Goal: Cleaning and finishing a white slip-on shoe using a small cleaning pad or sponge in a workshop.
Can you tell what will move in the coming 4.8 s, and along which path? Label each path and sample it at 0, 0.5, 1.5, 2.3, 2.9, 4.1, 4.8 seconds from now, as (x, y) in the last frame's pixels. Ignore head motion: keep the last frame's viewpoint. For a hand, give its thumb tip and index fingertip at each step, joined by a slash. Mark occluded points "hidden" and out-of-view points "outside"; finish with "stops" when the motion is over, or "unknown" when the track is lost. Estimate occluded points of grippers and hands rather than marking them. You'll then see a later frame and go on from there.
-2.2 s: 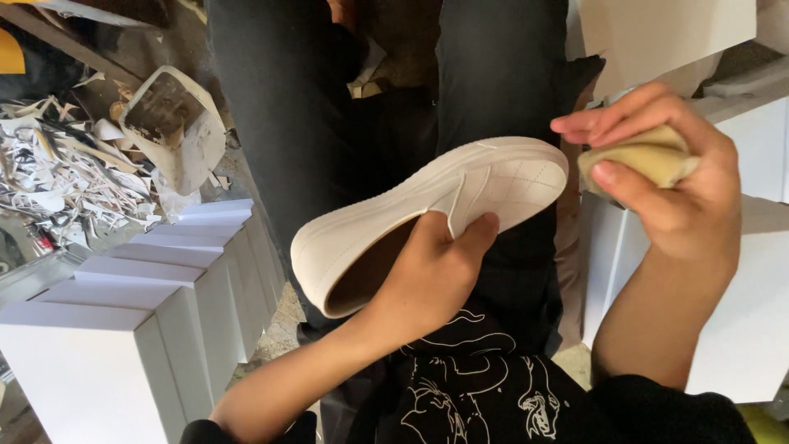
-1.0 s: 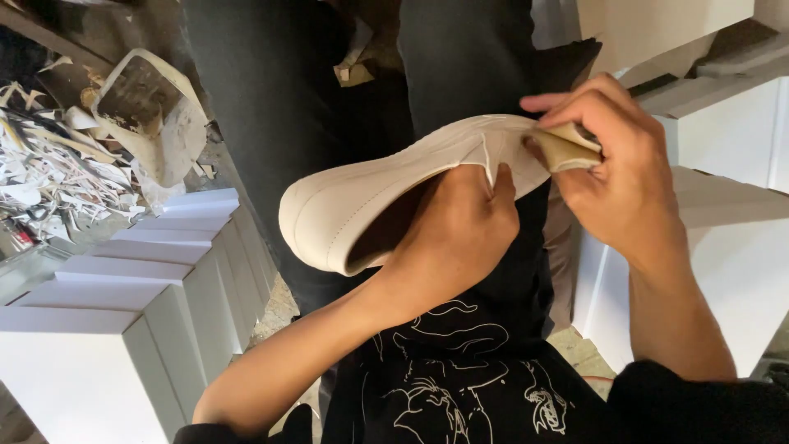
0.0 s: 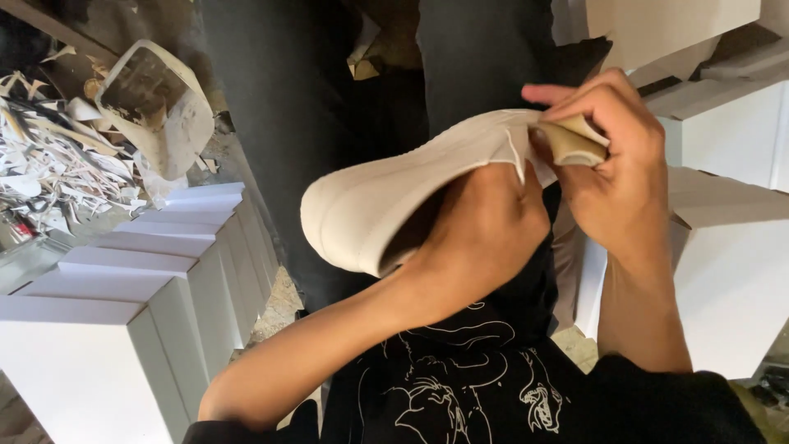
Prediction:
white slip-on shoe: (432, 175) (425, 168) (447, 157) (440, 166) (433, 150) (431, 143) (433, 142)
folded beige cleaning pad: (572, 141) (586, 142) (662, 154) (606, 134) (605, 116) (606, 93) (609, 95)
left hand: (526, 183)/(518, 209) (515, 174)/(492, 224) (504, 165)/(478, 206) (530, 184)/(508, 228) (518, 163)/(485, 204) (528, 145)/(513, 170) (529, 144)/(514, 170)
right hand: (558, 153)/(550, 134) (546, 145)/(560, 133) (635, 145)/(644, 126) (583, 153)/(579, 119) (594, 147)/(580, 111) (574, 135)/(570, 101) (580, 136)/(580, 104)

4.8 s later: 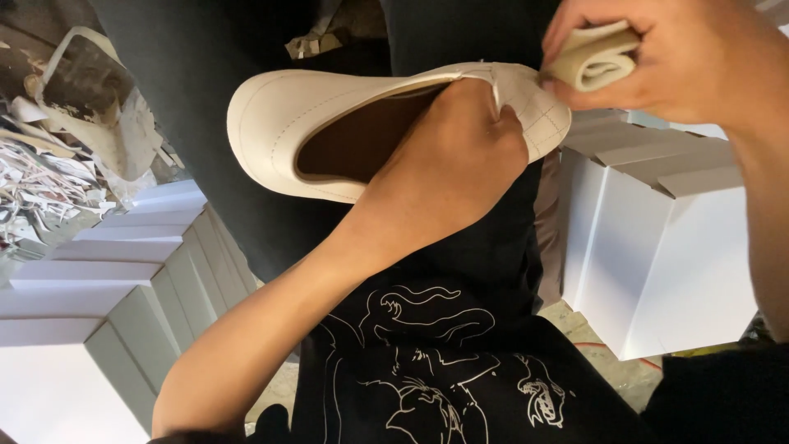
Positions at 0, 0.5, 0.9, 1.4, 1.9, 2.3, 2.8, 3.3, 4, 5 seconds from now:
white slip-on shoe: (397, 123) (399, 123) (423, 144) (433, 169) (436, 201) (437, 204) (433, 200) (445, 190) (433, 185) (417, 188)
folded beige cleaning pad: (592, 58) (587, 52) (772, 77) (649, 144) (603, 160) (586, 166) (590, 131) (588, 153) (578, 132) (625, 89)
left hand: (502, 120)/(488, 149) (500, 121)/(487, 144) (479, 149)/(469, 190) (489, 174)/(506, 203) (507, 212)/(503, 195) (502, 212)/(502, 195) (508, 207)/(498, 185) (551, 203)/(559, 186) (529, 218)/(531, 228) (457, 225)/(446, 167)
right hand: (561, 106)/(561, 70) (556, 102)/(557, 60) (737, 89)/(744, 46) (597, 142)/(622, 114) (543, 139)/(573, 127) (547, 131)/(574, 125) (547, 110)/(577, 104) (546, 123)/(571, 119) (545, 106)/(564, 99) (591, 80)/(594, 92)

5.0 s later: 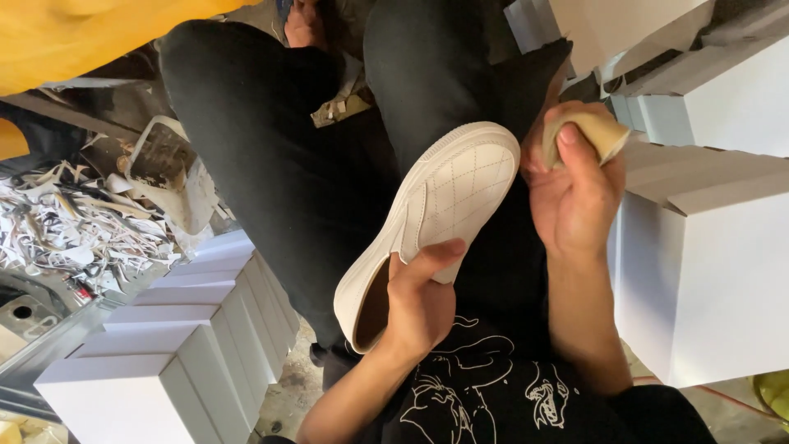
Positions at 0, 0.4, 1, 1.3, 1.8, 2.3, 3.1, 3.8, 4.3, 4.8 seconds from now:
folded beige cleaning pad: (588, 134) (543, 173) (577, 111) (544, 159) (545, 152) (554, 153) (544, 168) (555, 140) (540, 170) (578, 134)
left hand: (458, 258)/(450, 205) (481, 248)/(470, 197) (444, 239)/(450, 191) (453, 245)/(456, 197) (468, 231)/(480, 212) (477, 219)/(493, 207) (466, 208)/(484, 189) (473, 205)/(496, 189) (472, 208)/(494, 217) (437, 219)/(463, 206)
right hand: (556, 130)/(563, 138) (503, 146)/(514, 147) (539, 114)/(543, 99) (498, 153)/(515, 142) (509, 129)/(527, 122) (521, 135)/(541, 134) (518, 141)/(537, 148) (519, 125)/(540, 126) (513, 135)/(531, 151) (552, 139)/(553, 115)

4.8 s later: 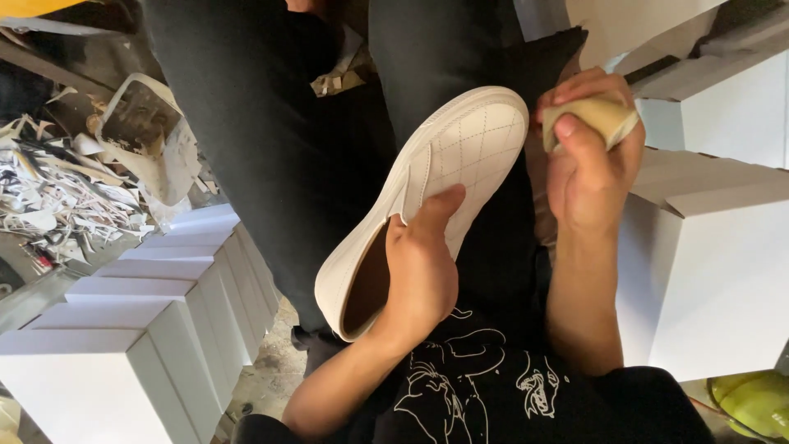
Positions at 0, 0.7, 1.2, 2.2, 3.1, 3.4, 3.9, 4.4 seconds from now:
white slip-on shoe: (419, 205) (424, 192) (419, 191) (423, 188) (423, 181) stops
folded beige cleaning pad: (593, 122) (575, 108) (582, 107) (590, 98) (594, 91) (588, 114) (594, 97) (586, 79)
left hand: (443, 201)/(468, 192) (476, 184)/(500, 178) (476, 180)/(483, 225) (473, 200)/(488, 177) (477, 170)/(491, 210) (469, 192)/(478, 191) (480, 182)/(498, 210) (475, 185)/(500, 192)
right hand: (566, 126)/(570, 101) (535, 101)/(563, 97) (536, 116)/(562, 102) (541, 108)/(571, 103) (542, 93)/(578, 88) (539, 126)/(562, 107) (545, 118)/(567, 102) (535, 101)/(564, 85)

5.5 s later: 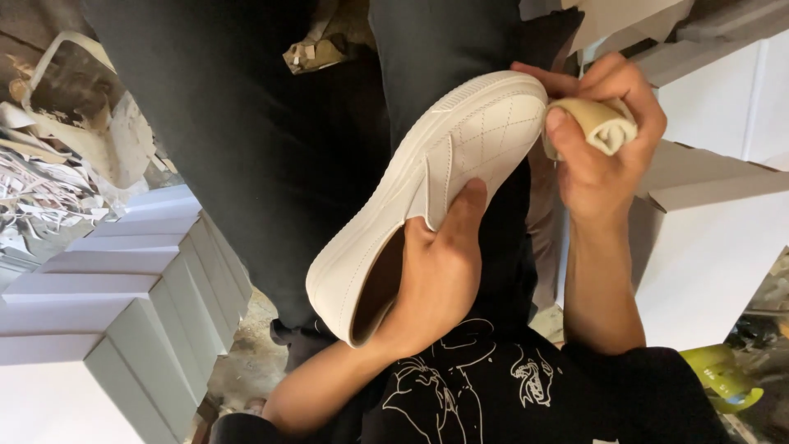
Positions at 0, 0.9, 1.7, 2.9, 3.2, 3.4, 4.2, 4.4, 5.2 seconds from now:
white slip-on shoe: (425, 200) (437, 235) (423, 204) (425, 199) (425, 199) (427, 199) (425, 199) (419, 199) (428, 194)
folded beige cleaning pad: (595, 126) (655, 169) (628, 141) (599, 158) (595, 157) (595, 148) (565, 126) (594, 57) (604, 66)
left hand: (471, 204)/(485, 215) (436, 250)/(456, 222) (455, 212)/(474, 195) (442, 201)/(461, 185) (443, 199)/(456, 177) (445, 200)/(461, 181) (467, 196)/(490, 191) (451, 205)/(468, 189) (466, 218)/(472, 183)
right hand: (547, 126)/(576, 123) (631, 165)/(634, 149) (572, 132)/(602, 111) (579, 155)/(580, 136) (580, 152)/(584, 131) (573, 150)/(590, 116) (532, 103)/(556, 102) (557, 52)/(575, 43) (578, 64)/(577, 54)

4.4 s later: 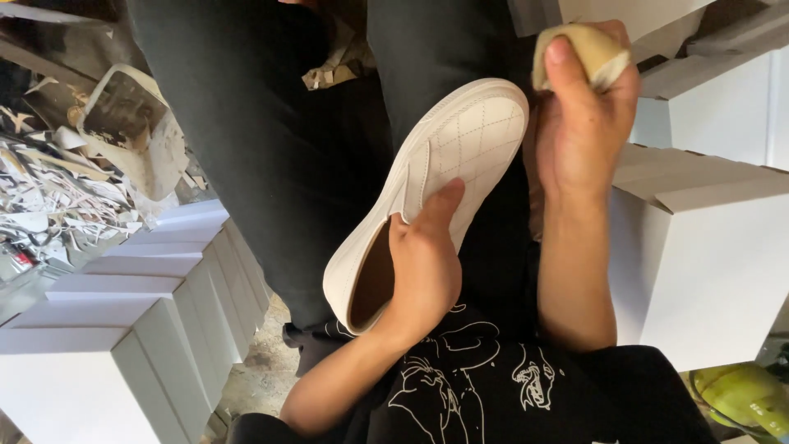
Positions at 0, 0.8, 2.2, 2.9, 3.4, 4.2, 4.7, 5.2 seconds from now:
white slip-on shoe: (423, 197) (432, 193) (435, 203) (438, 198) (437, 194) (438, 190) stops
folded beige cleaning pad: (586, 55) (597, 65) (560, 135) (602, 105) (590, 103) (607, 65) (547, 104) (570, 101)
left hand: (453, 202)/(471, 188) (469, 216)/(475, 182) (492, 187)/(515, 181) (481, 184)/(502, 178) (483, 179)/(498, 168) (486, 186)/(502, 177) (489, 194)/(496, 171) (478, 184)/(493, 170)
right hand: (550, 52)/(567, 44) (572, 64)/(572, 55) (534, 118)/(545, 111) (583, 102)/(585, 81) (548, 98)/(563, 73) (556, 67)/(569, 39) (522, 89)/(535, 67) (532, 85)/(543, 74)

